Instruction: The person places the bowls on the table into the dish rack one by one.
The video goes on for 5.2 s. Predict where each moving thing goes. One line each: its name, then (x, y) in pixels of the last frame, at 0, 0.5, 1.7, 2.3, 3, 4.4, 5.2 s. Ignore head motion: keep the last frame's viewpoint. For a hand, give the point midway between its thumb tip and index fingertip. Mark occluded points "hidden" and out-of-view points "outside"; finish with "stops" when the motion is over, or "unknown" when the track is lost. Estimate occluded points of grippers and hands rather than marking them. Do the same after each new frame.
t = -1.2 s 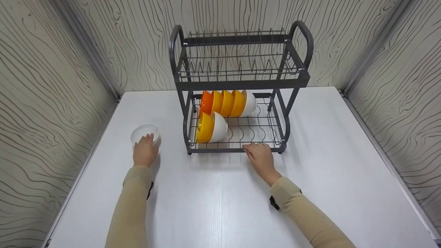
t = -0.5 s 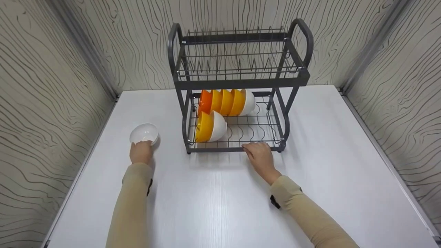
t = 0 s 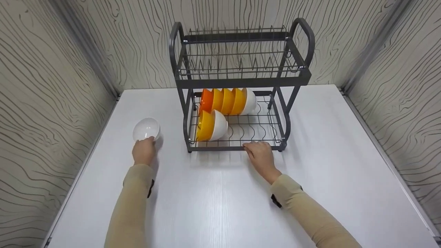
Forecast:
white bowl: (147, 130) (153, 125) (181, 125) (216, 126) (238, 127) (237, 123) (232, 123)
left hand: (160, 147) (169, 144) (196, 146) (230, 150) (249, 153) (234, 156) (234, 156)
right hand: (249, 152) (249, 152) (240, 144) (232, 139) (245, 135) (241, 126) (232, 127)

